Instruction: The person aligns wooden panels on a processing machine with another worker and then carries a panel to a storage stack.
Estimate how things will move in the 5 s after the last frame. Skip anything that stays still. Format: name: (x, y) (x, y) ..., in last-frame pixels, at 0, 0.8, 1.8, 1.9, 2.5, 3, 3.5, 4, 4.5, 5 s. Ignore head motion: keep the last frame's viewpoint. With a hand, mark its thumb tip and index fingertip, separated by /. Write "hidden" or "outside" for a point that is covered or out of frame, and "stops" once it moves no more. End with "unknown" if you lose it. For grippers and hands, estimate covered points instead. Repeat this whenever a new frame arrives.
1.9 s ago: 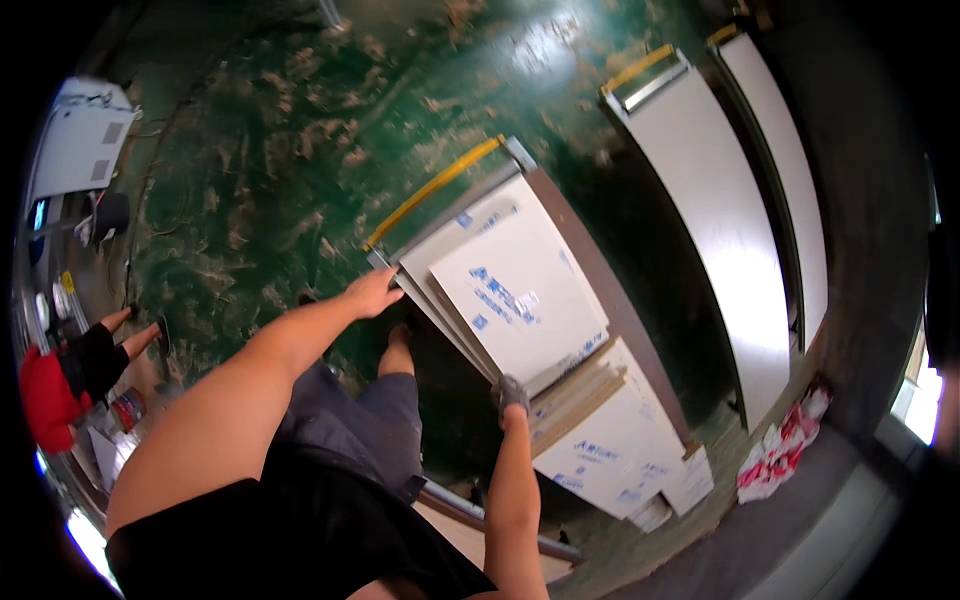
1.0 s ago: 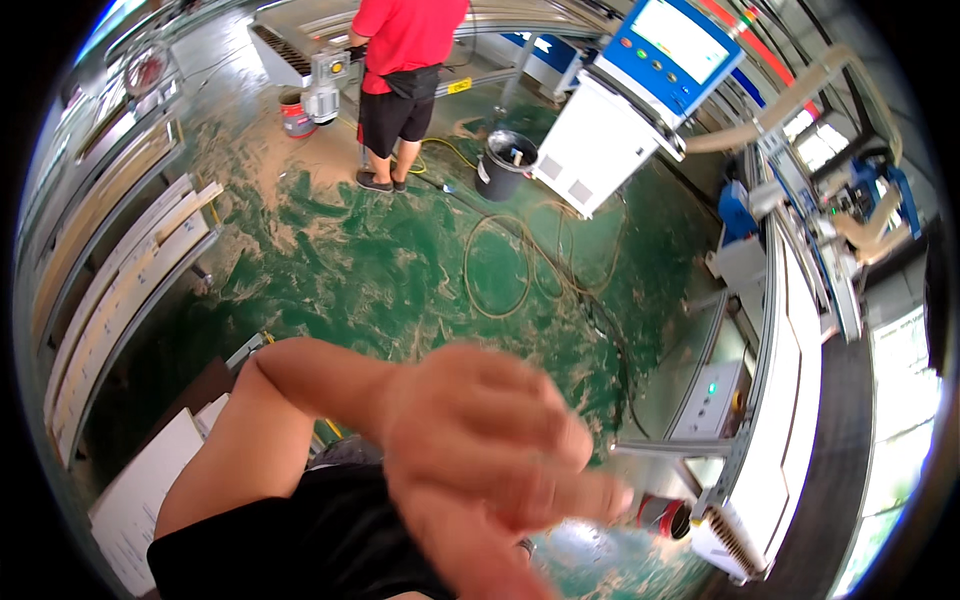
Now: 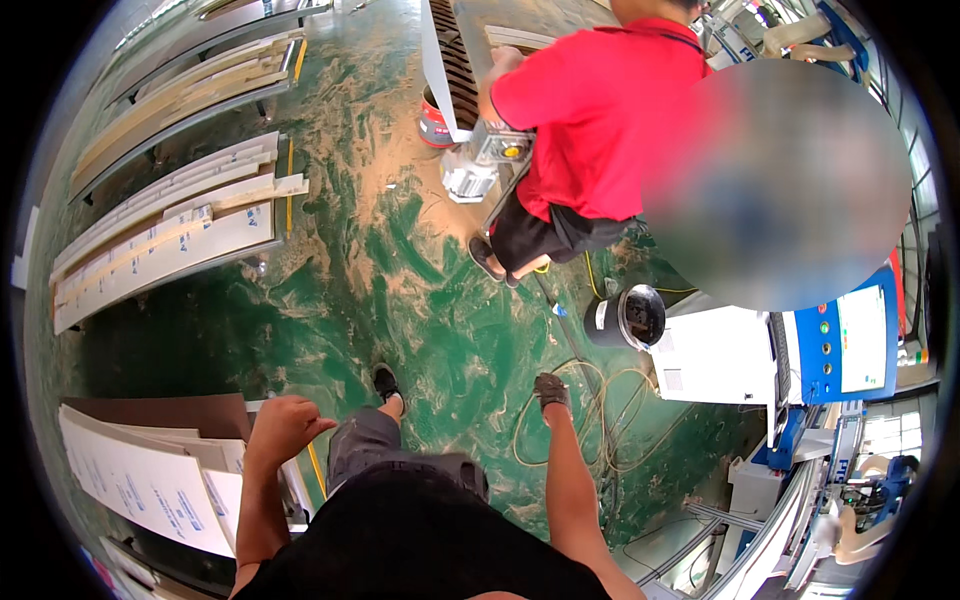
left hand: (331, 430)/(312, 426) (298, 134)/(307, 114) (319, 3)/(321, 2) outside outside outside outside outside outside outside
right hand: (527, 403)/(532, 393) (316, 161)/(316, 160) (349, 66)/(347, 69) (364, 35)/(358, 37) outside outside (516, 19)/(525, 22) (516, 14)/(516, 21) (513, 7)/(512, 12) outside/(559, 4)

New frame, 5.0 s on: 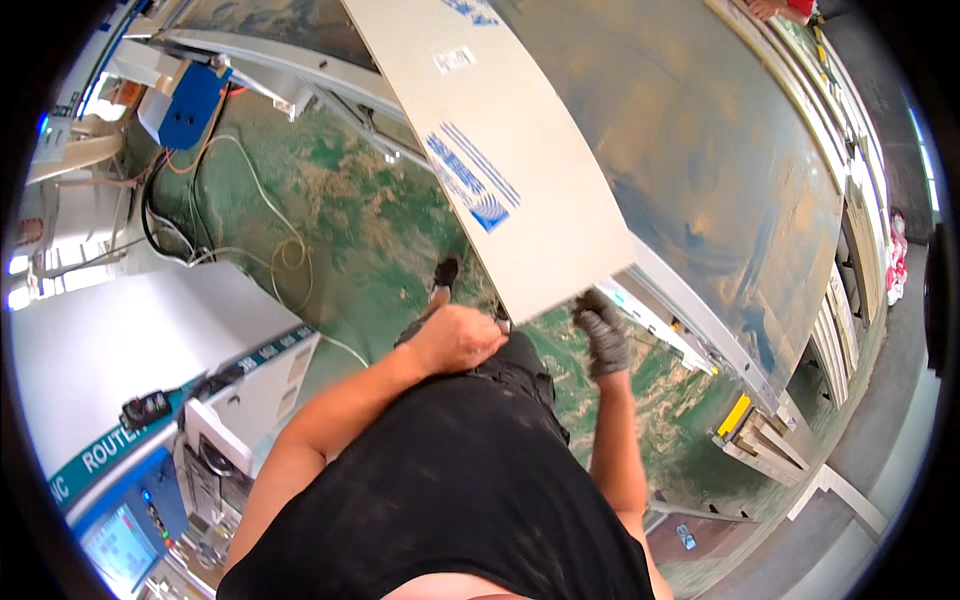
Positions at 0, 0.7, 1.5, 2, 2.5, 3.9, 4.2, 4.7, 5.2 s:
long white chipboard panel with blue print: (492, 127) (484, 167) (511, 261) (601, 466) (678, 476) (778, 481) (784, 469) (804, 410) (849, 314)
left hand: (502, 344)/(484, 344) (346, 121)/(367, 128) (384, 78)/(428, 88) unknown
right hand: (581, 313)/(583, 293) (556, 381)/(555, 369) (584, 435)/(588, 421) (565, 513)/(570, 492) (532, 526)/(536, 514) (694, 544)/(697, 531) (729, 515)/(730, 503) (771, 452)/(768, 445) (818, 386)/(816, 380)

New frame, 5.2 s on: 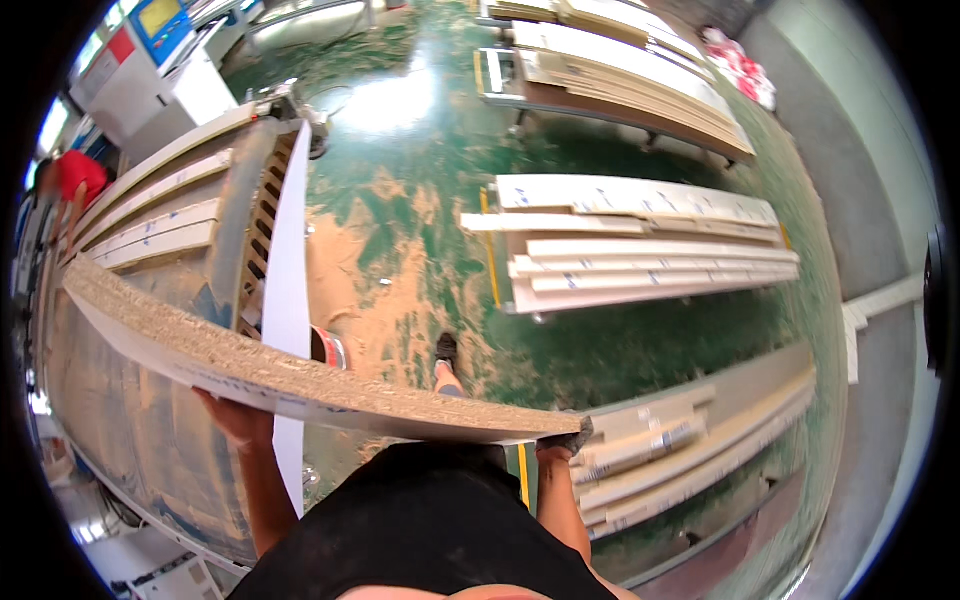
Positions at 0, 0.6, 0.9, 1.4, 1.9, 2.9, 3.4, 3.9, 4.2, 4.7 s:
long white chipboard panel with blue print: (295, 388) (304, 198) (330, 105) (366, 18) outside outside outside outside (629, 4) (678, 31)
left hand: (193, 388)/(214, 354) (184, 200)/(191, 199) (231, 89)/(248, 88) (303, 1)/(312, 7) outside outside outside outside outside (653, 17)/(662, 27)
right hand: (587, 417)/(570, 413) (529, 210)/(514, 209) (520, 157)/(511, 159) (515, 68)/(503, 67) (505, 30)/(497, 30) (551, 11)/(544, 15) (588, 15)/(583, 23) (636, 41)/(643, 47) (676, 48)/(676, 56) (733, 70)/(740, 80)

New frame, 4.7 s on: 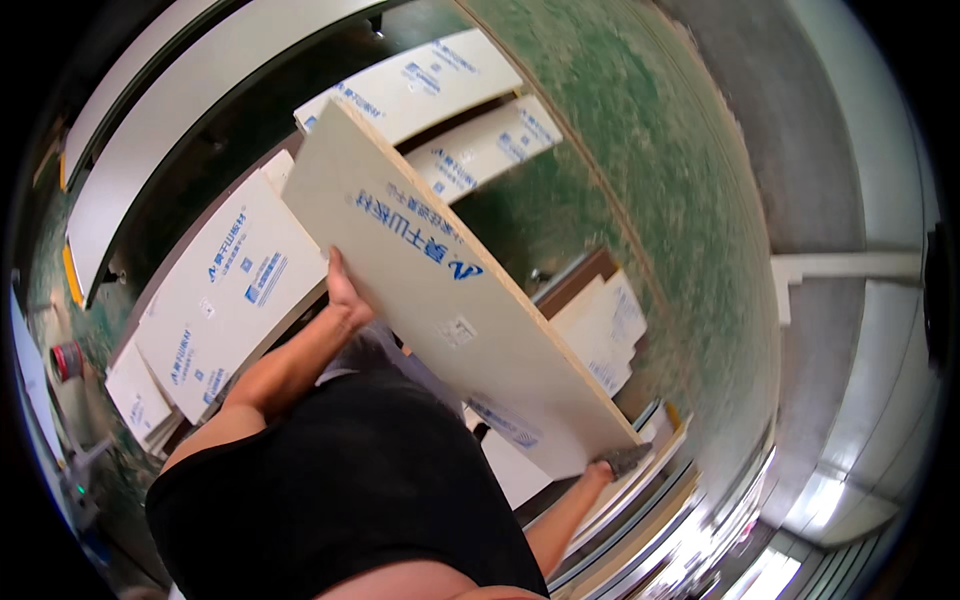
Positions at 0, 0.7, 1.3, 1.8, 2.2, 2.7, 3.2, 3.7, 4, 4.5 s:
long white chipboard panel with blue print: (447, 304) (517, 167) (470, 169) (450, 170) (450, 170) (450, 170) (450, 170) hidden hidden hidden
left hand: (330, 246)/(382, 240) (430, 243)/(446, 224) (402, 240)/(411, 225) (513, 295)/(533, 311) (504, 297)/(504, 301) (455, 364)/(464, 358) (485, 406)/(482, 401) (363, 484)/(359, 480) (344, 497)/(342, 492) (298, 545)/(302, 541)
right hand: (629, 454)/(647, 442) (665, 108)/(666, 128) (559, 102)/(564, 113) (584, 142)/(586, 143) (530, 166)/(531, 166) (458, 122)/(462, 122) (254, 204)/(247, 205) unknown

